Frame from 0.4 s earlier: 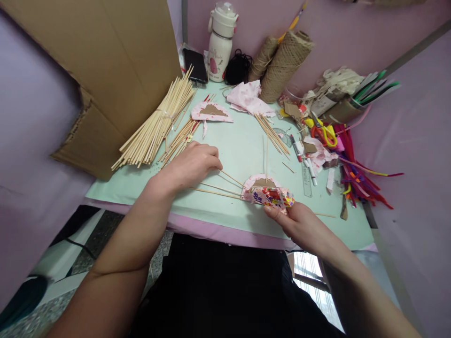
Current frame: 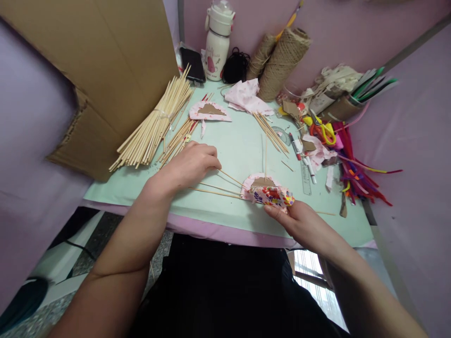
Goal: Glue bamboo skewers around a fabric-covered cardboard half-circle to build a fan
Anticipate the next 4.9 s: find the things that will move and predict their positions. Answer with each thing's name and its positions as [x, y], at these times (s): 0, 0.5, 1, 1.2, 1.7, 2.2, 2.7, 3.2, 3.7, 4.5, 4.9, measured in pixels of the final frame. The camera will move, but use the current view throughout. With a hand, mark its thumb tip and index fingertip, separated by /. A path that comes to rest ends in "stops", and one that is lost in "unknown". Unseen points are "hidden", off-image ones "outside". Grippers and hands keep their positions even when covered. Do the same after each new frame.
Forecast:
colorful patterned glue gun: [272, 196] [284, 198] [296, 195] [294, 196] [296, 197] [289, 198] [278, 202] stops
thin bamboo skewer: [222, 171] [222, 172] [222, 175] [222, 176] [221, 178] [221, 175] [219, 176] [214, 176] stops
left hand: [216, 164]/[218, 172] [219, 166]/[220, 170] [221, 168]/[218, 175] [220, 168]/[218, 176] [219, 171]/[216, 178] [233, 176]/[232, 181] [236, 180]/[234, 185] [234, 181]/[232, 189] [233, 183]/[231, 190] stops
right hand: [265, 204]/[268, 213] [271, 204]/[271, 207] [284, 199]/[279, 190] [285, 199]/[279, 192] [285, 200]/[279, 194] [282, 202]/[282, 201] [278, 208]/[275, 198] [275, 208]/[272, 199] stops

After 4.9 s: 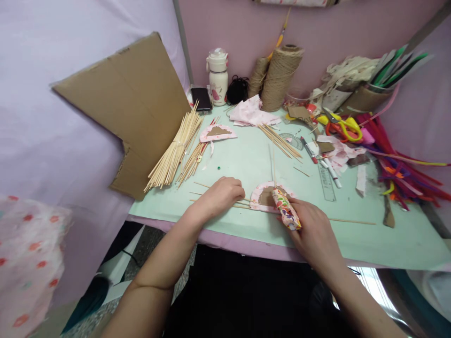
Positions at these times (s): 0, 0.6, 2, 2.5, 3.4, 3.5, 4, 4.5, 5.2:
left hand: [240, 193]/[239, 203] [241, 193]/[241, 202] [242, 196]/[246, 203] [242, 196]/[245, 204] [217, 193]/[218, 199] [217, 192]/[218, 198] [231, 197]/[232, 199] [240, 203]/[245, 202] [242, 204]/[242, 202]

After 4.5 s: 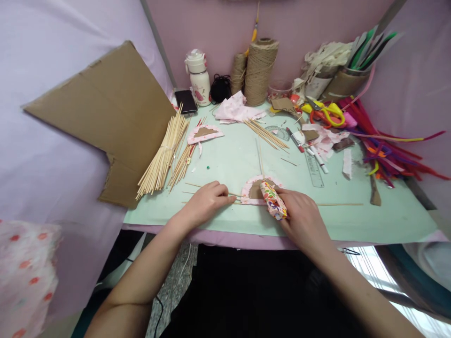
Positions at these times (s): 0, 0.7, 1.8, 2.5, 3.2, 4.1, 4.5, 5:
colorful patterned glue gun: [273, 200] [273, 199] [273, 200] [274, 201] [272, 199] [279, 202] [290, 202] [290, 194]
thin bamboo skewer: hidden hidden hidden hidden hidden [269, 132] [271, 117] [229, 172]
left hand: [230, 200]/[235, 199] [232, 201]/[233, 199] [216, 193]/[223, 193] [159, 157]/[164, 155] [235, 133]/[239, 133] [261, 123]/[263, 127] [244, 115]/[259, 116] [218, 165]/[224, 169]
right hand: [274, 207]/[272, 196] [274, 208]/[272, 198] [274, 208]/[273, 200] [275, 208]/[272, 199] [277, 205]/[271, 197] [291, 211]/[279, 200] [290, 209]/[285, 199] [280, 204]/[282, 212]

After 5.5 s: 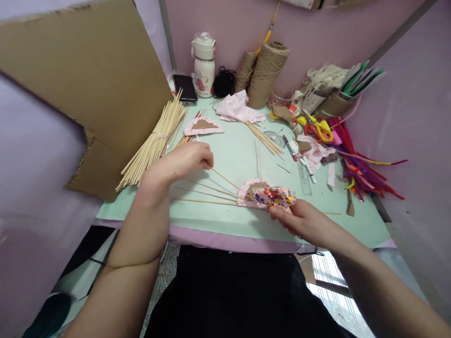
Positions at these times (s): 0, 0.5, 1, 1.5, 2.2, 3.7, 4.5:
colorful patterned glue gun: [272, 196] [266, 193] [263, 191] [257, 188] [257, 188] [287, 191] [286, 189]
left hand: [206, 163]/[209, 170] [202, 162]/[206, 167] [203, 163]/[207, 167] [202, 165]/[206, 169] [205, 165]/[207, 169] [208, 172]/[212, 176] [211, 174]/[216, 177]
right hand: [265, 206]/[280, 224] [258, 201]/[276, 220] [256, 198]/[281, 217] [250, 195]/[286, 208] [250, 196]/[287, 210] [278, 199]/[304, 221] [279, 195]/[299, 220]

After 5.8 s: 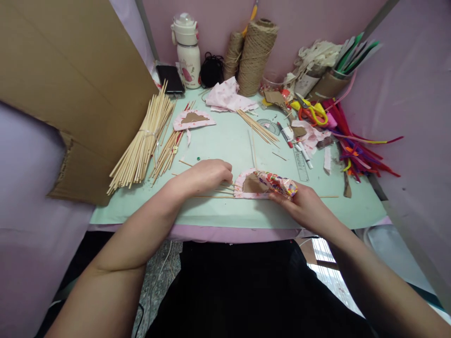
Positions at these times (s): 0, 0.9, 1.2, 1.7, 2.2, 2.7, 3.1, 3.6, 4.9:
colorful patterned glue gun: [279, 184] [277, 183] [275, 183] [268, 185] [267, 185] [266, 185] [266, 184] [268, 185] [264, 188]
left hand: [222, 179]/[224, 189] [223, 180]/[224, 190] [223, 180]/[224, 190] [224, 178]/[226, 189] [224, 181]/[224, 189] [224, 180]/[224, 189] [225, 171]/[233, 171] [168, 84]/[172, 71] [260, 129]/[263, 132]
right hand: [268, 191]/[267, 188] [268, 189]/[269, 188] [266, 190]/[268, 190] [261, 194]/[259, 182] [260, 194]/[257, 182] [259, 193]/[257, 181] [260, 192]/[257, 180] [262, 193]/[257, 181] [262, 196]/[259, 185]

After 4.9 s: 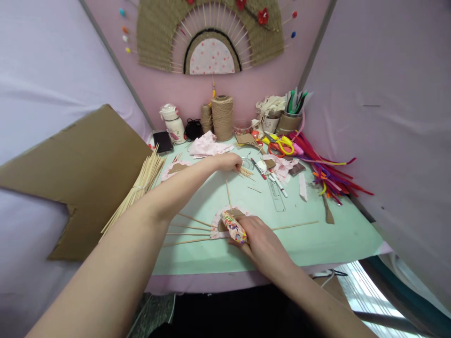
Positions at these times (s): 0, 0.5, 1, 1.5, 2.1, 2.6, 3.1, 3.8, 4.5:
colorful patterned glue gun: [234, 228] [238, 225] [241, 223] [237, 225] [237, 226] [234, 226] [227, 224] stops
thin bamboo skewer: [240, 167] [218, 183] [189, 203] [192, 209] [192, 209] stops
left hand: [235, 169]/[238, 171] [205, 175]/[207, 182] [199, 211]/[209, 217] [201, 212]/[210, 219] [202, 214]/[211, 220] [204, 214]/[210, 221] [200, 213]/[207, 220] stops
right hand: [232, 237]/[229, 225] [233, 235]/[231, 223] [231, 232]/[233, 223] [229, 236]/[229, 229] [229, 236]/[228, 228] [226, 236]/[232, 239] [224, 231]/[250, 238] [219, 229]/[248, 234] [221, 229]/[248, 232]

